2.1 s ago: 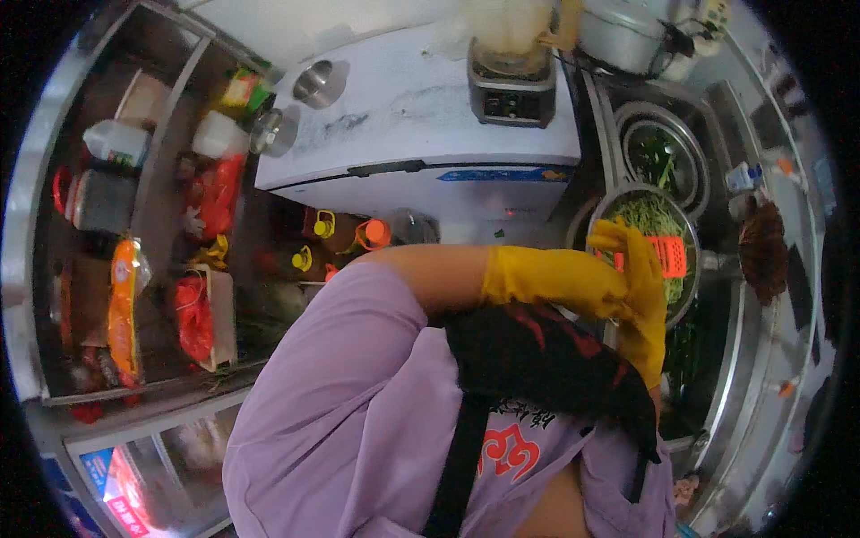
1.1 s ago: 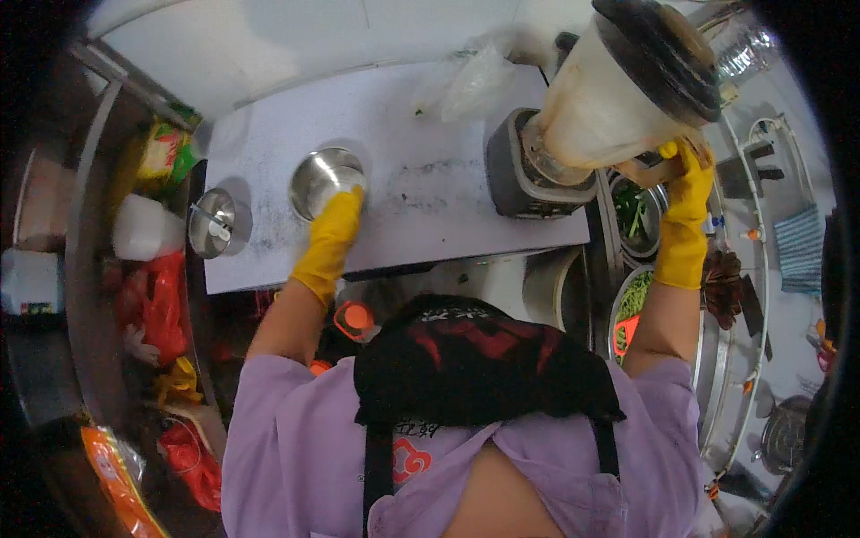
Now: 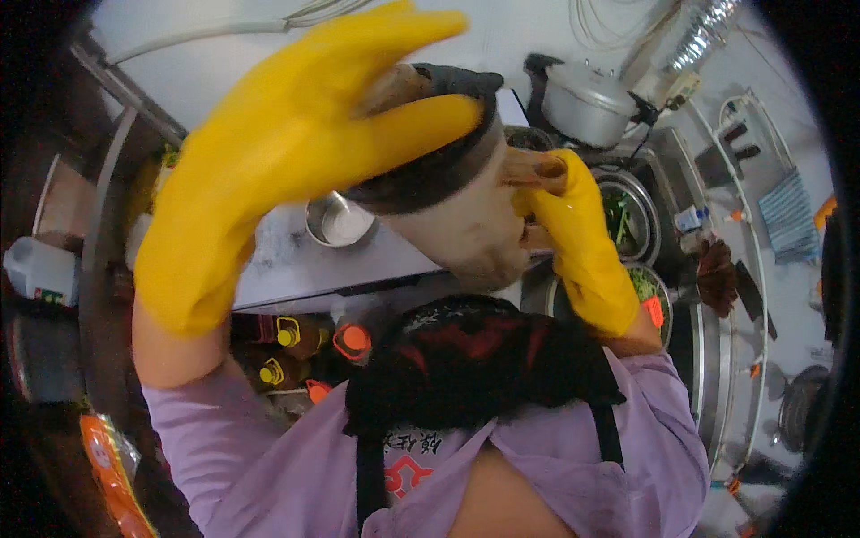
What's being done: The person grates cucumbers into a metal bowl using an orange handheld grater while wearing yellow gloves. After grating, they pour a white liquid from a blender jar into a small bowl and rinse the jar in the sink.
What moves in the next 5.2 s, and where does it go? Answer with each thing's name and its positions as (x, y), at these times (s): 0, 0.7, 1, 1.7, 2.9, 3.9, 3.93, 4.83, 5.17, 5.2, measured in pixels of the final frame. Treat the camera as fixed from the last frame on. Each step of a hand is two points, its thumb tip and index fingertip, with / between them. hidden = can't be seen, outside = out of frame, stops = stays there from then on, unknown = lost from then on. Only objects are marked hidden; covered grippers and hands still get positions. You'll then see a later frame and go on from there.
clear blender jar: (460, 215) (414, 226) (410, 236) (400, 224) (397, 240) (385, 224) (386, 224) (378, 208) (378, 193) (380, 193)
black blender lid: (423, 148) (398, 196) (384, 213) (345, 197) (290, 189) stops
left hand: (424, 121)/(435, 62) (432, 162)/(418, 149) (411, 175)/(399, 165) (347, 133)/(341, 129) (270, 202)/(263, 195) (294, 249)/(301, 240) (293, 249)/(301, 241) (294, 256)/(301, 248) (286, 258)/(293, 248) (284, 258)/(291, 248)
right hand: (525, 189)/(532, 166) (443, 210)/(446, 204) (431, 231)/(441, 225) (413, 248)/(422, 237) (420, 227)/(433, 222) (395, 195)/(397, 192) (396, 193)/(399, 190) (383, 178)/(386, 168) (403, 160)/(405, 152) (411, 159)/(412, 150)

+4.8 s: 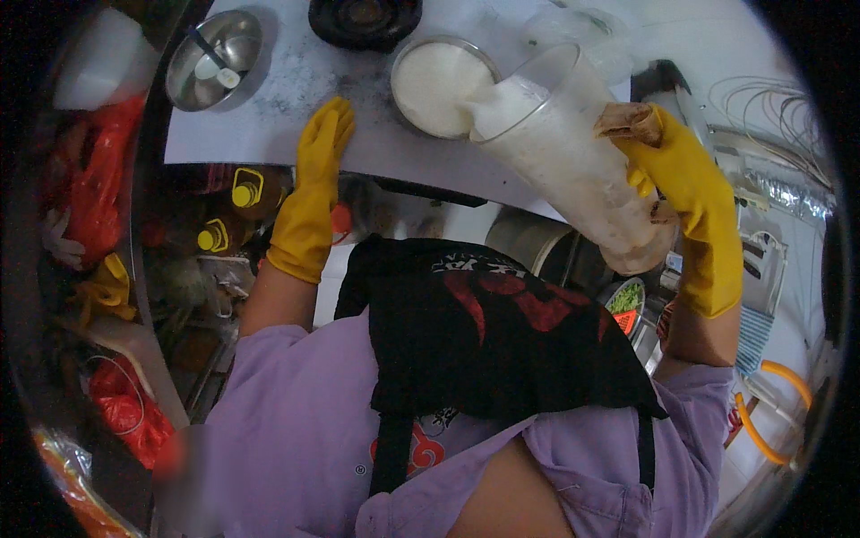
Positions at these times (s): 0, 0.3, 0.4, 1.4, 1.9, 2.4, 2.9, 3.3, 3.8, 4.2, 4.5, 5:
clear blender jar: (567, 155) (582, 141) (585, 144) (638, 449) (573, 467) (576, 450) (572, 450) (570, 458) (555, 460) (557, 467) (573, 450) (571, 432)
left hand: (329, 112)/(337, 102) (319, 112)/(330, 99) (317, 111)/(328, 97) (697, 336)/(705, 317) (624, 461)/(624, 468) (608, 468)/(607, 468) stops
right hand: (616, 142)/(610, 122) (650, 149)/(640, 128) (657, 157)/(649, 135) (607, 477)/(611, 478) (564, 477)/(559, 479) (564, 460)/(561, 461) (559, 462)/(555, 463) (561, 467)/(557, 468) (563, 459)/(560, 456) (564, 468)/(562, 467) (563, 465)/(562, 462) (554, 449)/(553, 448)

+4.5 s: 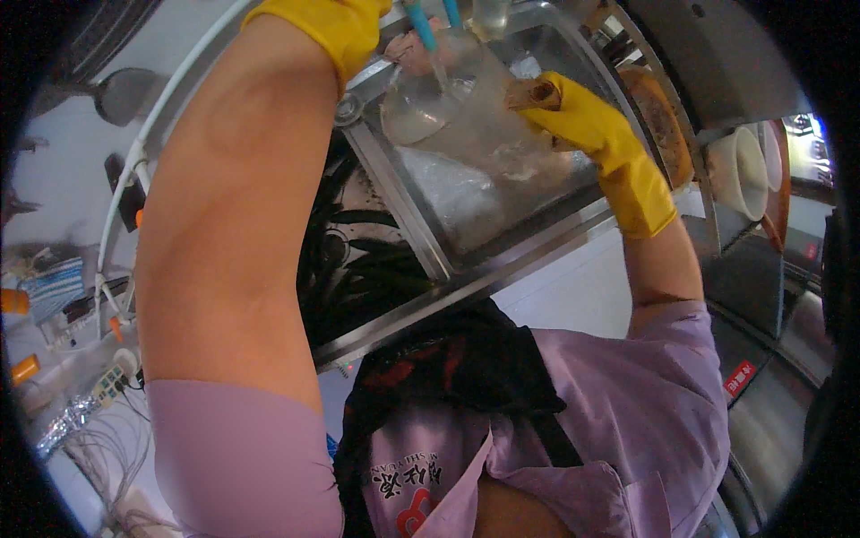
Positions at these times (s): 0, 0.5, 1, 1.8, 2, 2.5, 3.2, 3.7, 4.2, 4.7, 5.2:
clear blender jar: (470, 114) (441, 123) (427, 127) (436, 123) (432, 114) (439, 110) (445, 103) (545, 209) (569, 164) (461, 116) (468, 118)
left hand: outside outside outside (430, 11)/(427, 11) (427, 13)/(426, 13) (400, 121)/(401, 118) (399, 137)/(393, 113) (389, 156)/(407, 163) (384, 153)/(395, 152) (342, 63)/(324, 35) outside
right hand: (528, 116)/(528, 99) (507, 137)/(510, 120) (492, 128)/(491, 108) (491, 115)/(490, 98) (487, 112)/(484, 96) (498, 156)/(505, 141) (492, 160)/(501, 143) (517, 176)/(529, 165) (557, 128)/(568, 114) (517, 122)/(511, 108) (520, 145)/(522, 133)

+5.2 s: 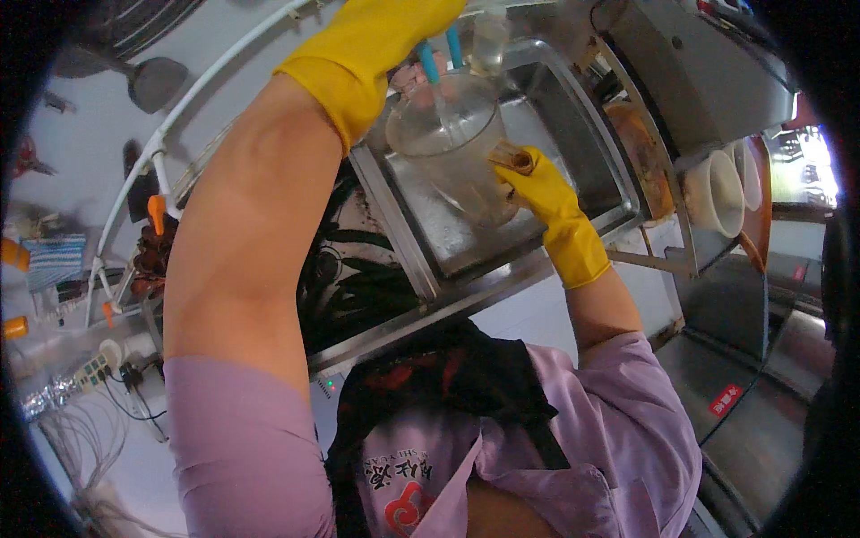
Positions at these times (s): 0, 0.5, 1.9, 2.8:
right hand: (499, 170)/(502, 160) (516, 161)/(517, 151) (507, 177)/(497, 145) (489, 175)/(491, 164)

